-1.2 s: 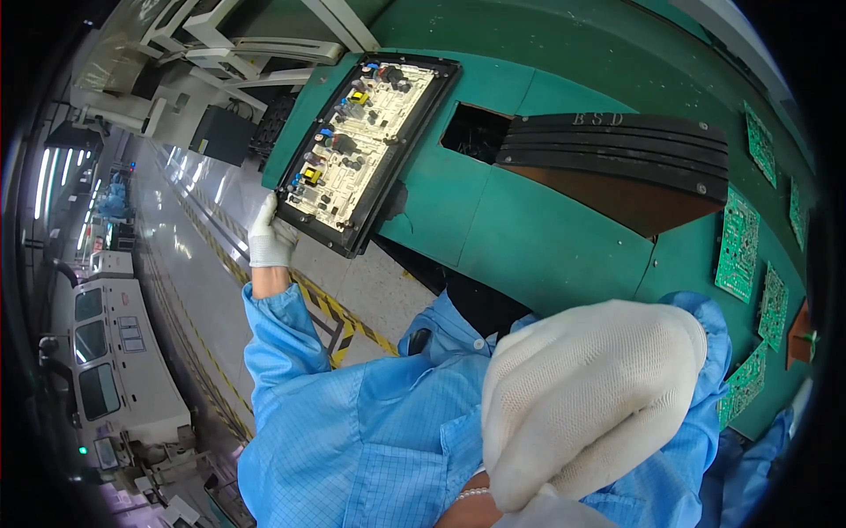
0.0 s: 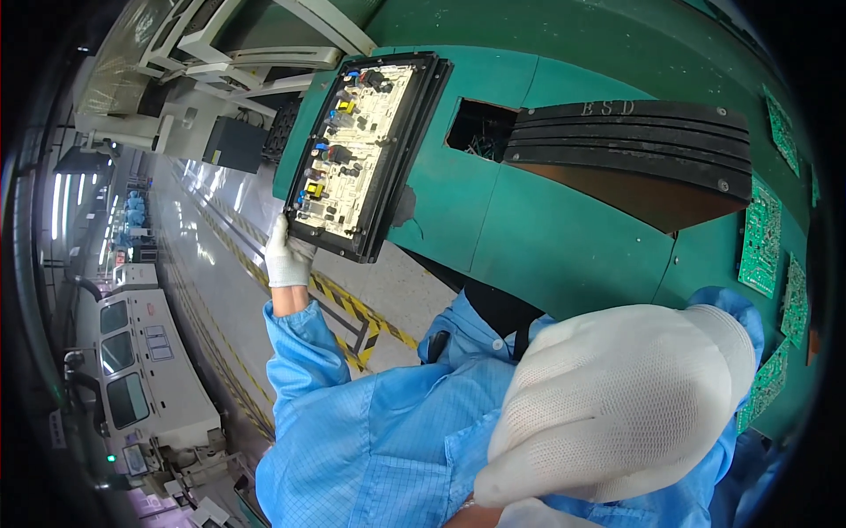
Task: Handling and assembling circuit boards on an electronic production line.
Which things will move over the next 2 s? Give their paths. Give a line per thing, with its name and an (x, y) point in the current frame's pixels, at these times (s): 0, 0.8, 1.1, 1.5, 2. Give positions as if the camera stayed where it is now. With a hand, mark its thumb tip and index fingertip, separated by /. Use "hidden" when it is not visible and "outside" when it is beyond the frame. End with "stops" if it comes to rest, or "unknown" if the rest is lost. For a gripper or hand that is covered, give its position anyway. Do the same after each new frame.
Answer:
left hand: (277, 218)/(291, 207) (278, 208)/(293, 202) (280, 205)/(288, 212) (325, 241)/(316, 227) (358, 255)/(329, 233)
right hand: (519, 501)/(477, 480) (569, 388)/(543, 348) (684, 111)/(678, 66) (716, 127)/(687, 89) (714, 138)/(690, 96)

